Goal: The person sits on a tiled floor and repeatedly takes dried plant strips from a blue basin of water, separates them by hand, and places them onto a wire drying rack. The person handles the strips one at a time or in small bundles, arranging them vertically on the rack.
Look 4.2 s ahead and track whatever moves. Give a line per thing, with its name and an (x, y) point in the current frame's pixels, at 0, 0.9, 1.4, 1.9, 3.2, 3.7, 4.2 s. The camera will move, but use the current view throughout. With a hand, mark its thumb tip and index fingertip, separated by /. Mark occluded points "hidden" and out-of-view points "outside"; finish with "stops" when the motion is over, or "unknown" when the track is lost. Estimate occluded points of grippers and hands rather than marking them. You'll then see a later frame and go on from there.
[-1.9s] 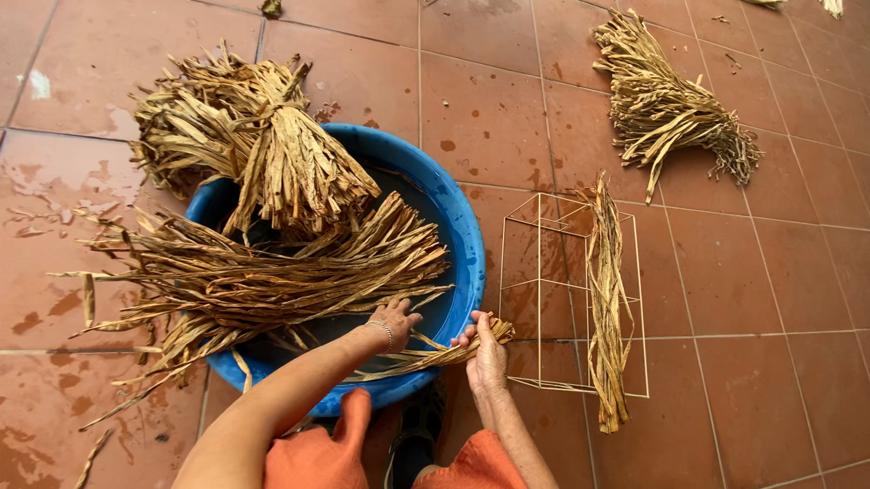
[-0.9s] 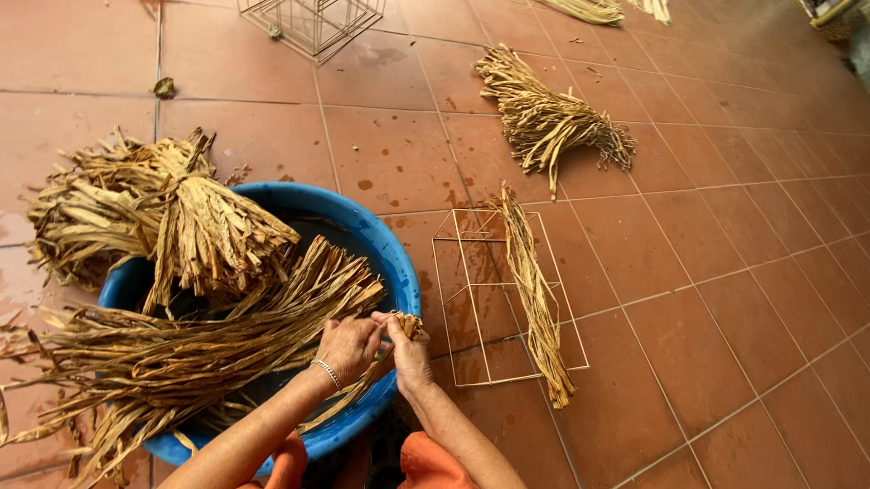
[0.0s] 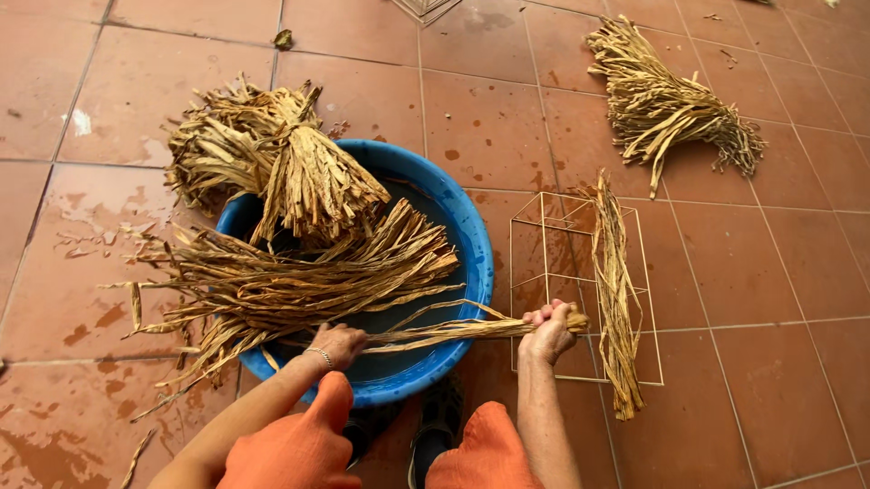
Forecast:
thick bundle of dried plant strips: (455, 330) (418, 360) (430, 320) (427, 322) (457, 332) (437, 356) (429, 355)
left hand: (364, 345)/(363, 343) (396, 311)/(399, 302) (410, 311)/(412, 297) (426, 302)/(431, 293) (334, 364)/(334, 357) (396, 339)/(398, 323) (413, 330)/(421, 324)
right hand: (563, 301)/(554, 303) (444, 310)/(447, 302) (436, 289)/(429, 289) (437, 293)/(427, 293) (572, 297)/(553, 303) (477, 315)/(469, 312) (470, 310)/(458, 304)

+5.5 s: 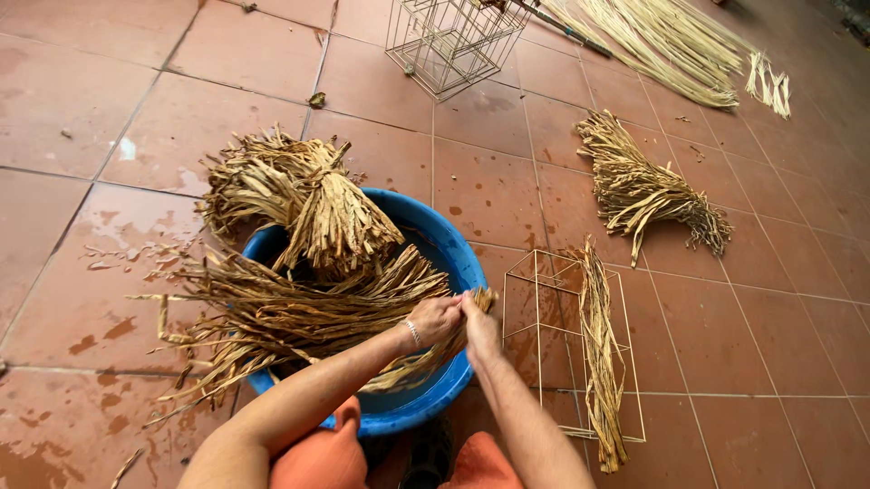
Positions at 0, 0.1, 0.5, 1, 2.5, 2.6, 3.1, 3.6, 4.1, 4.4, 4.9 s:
thick bundle of dried plant strips: (435, 356) (434, 350) (471, 311) (461, 334) (433, 379) (437, 362) (457, 331) (386, 374) (372, 377) (377, 371) (371, 376)
left hand: (460, 306)/(469, 299) (458, 301)/(471, 288) (452, 313)/(452, 323) (422, 339)/(420, 346) (322, 411)/(329, 395) (336, 391)/(340, 382) (453, 356)/(455, 345) (333, 398)/(332, 384) (339, 387)/(331, 392) (336, 391)/(328, 400) (330, 395)/(324, 410)
right hand: (468, 295)/(461, 298) (477, 274)/(466, 282) (512, 271)/(500, 274) (553, 305)/(544, 306) (451, 346)/(450, 344) (484, 330)/(482, 326) (516, 290)/(504, 289) (429, 342)/(430, 346) (423, 341)/(418, 343) (453, 327)/(462, 327) (464, 317)/(450, 331)

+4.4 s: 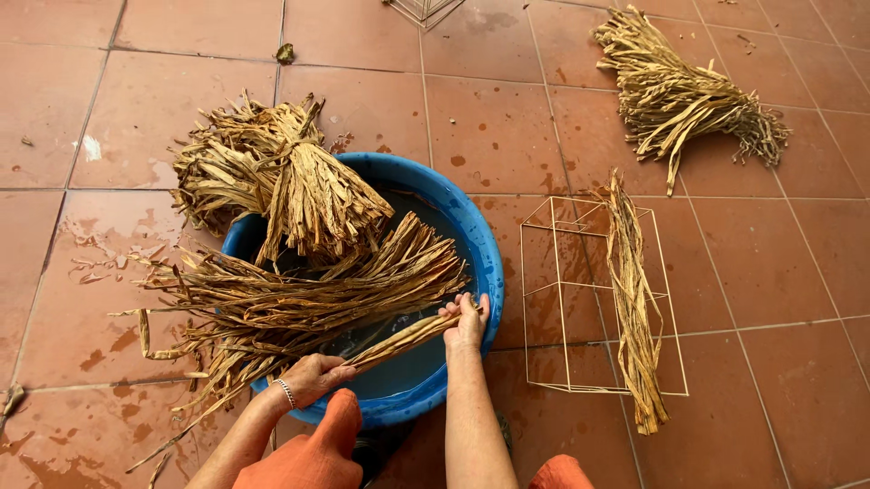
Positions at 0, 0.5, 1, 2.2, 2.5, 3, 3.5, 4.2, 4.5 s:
thick bundle of dried plant strips: (394, 344) (389, 350) (394, 343) (473, 300) (491, 316) (661, 254) (610, 290) (605, 295) (616, 299)
left hand: (353, 370)/(349, 378) (348, 374)/(346, 388) (348, 372)/(346, 375) (404, 326)/(400, 320) (415, 306)/(406, 308) (568, 217)/(600, 177) (456, 348)/(464, 345) (379, 310)/(382, 308) (390, 326)/(404, 316)
right hand: (469, 289)/(479, 287) (479, 277)/(465, 294) (482, 269)/(476, 289) (588, 243)/(586, 257) (599, 282)/(605, 291) (757, 352)/(757, 355) (638, 393)/(647, 391) (622, 405)/(626, 401) (549, 350)/(548, 346)

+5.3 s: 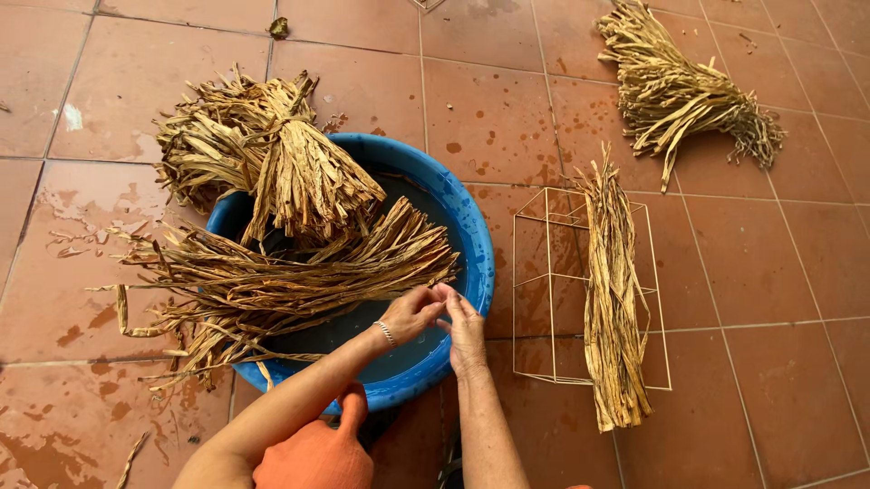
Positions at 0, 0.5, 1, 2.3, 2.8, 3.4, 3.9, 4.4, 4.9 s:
thin bunch of dried plant strips: (401, 302) (385, 345) (436, 336) (422, 363) (407, 356) (366, 349) (419, 340) (410, 356) (416, 360)
left hand: (437, 308)/(436, 302) (439, 328)/(438, 334) (419, 340)/(420, 349) (411, 328)/(394, 307) (401, 318)/(403, 319) (426, 326)/(425, 332) (377, 344)/(375, 345) (363, 342)/(362, 336) (410, 324)/(419, 303)
right hand: (455, 293)/(441, 289) (493, 295)/(479, 299) (565, 299)/(545, 298) (455, 309)/(449, 308) (443, 307)/(433, 302) (476, 301)/(461, 300) (575, 317)/(567, 312) (494, 295)/(490, 301) (462, 302)/(455, 304)

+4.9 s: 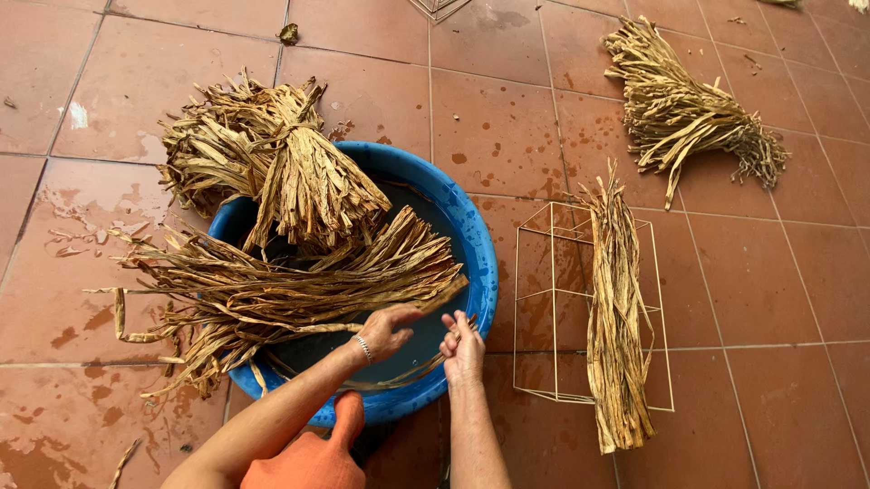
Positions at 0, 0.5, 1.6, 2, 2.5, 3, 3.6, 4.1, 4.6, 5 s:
thin bunch of dried plant strips: (415, 371) (407, 376) (461, 350) (428, 345) (431, 349) (398, 382) (398, 374) (401, 362) (405, 372) (450, 348)
left hand: (410, 334)/(420, 313) (440, 329)/(437, 323) (433, 359)/(428, 358) (384, 361)/(381, 353) (330, 374)/(336, 366) (392, 306)/(396, 299) (387, 316)/(387, 315) (399, 328)/(399, 338) (464, 322)/(457, 322) (433, 358)/(429, 356)
right hand: (462, 314)/(456, 316) (453, 309)/(443, 303) (571, 316)/(566, 317) (590, 331)/(587, 321) (568, 307)/(554, 307) (433, 327)/(432, 329) (449, 317)/(437, 316) (460, 308)/(451, 296) (482, 304)/(469, 303) (567, 325)/(558, 318)

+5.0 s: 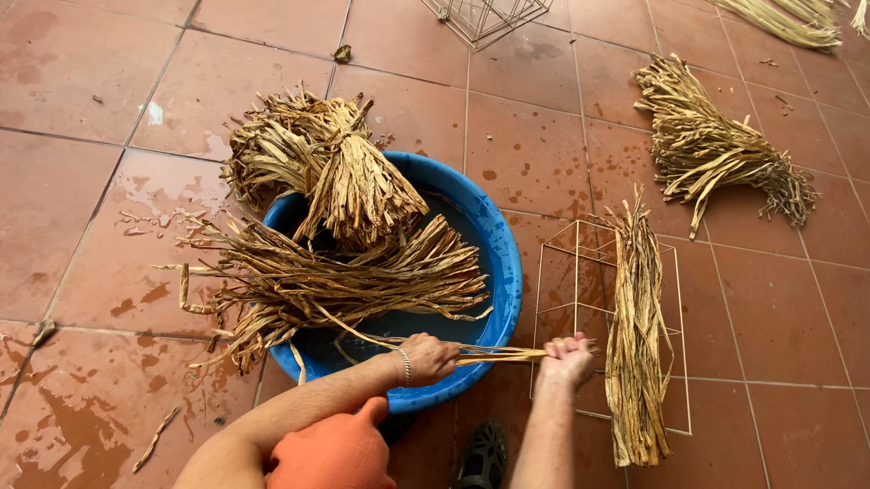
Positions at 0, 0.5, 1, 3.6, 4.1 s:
thin bunch of dried plant strips: (469, 355) (472, 362) (426, 383) (443, 358) (410, 383)
left hand: (453, 361)/(449, 359) (393, 362)/(390, 358) (387, 351)/(389, 347) unknown
right hand: (585, 343)/(577, 336) (641, 362)/(633, 354) (468, 325)/(468, 333) (484, 316)/(479, 324) (436, 332)/(429, 335)

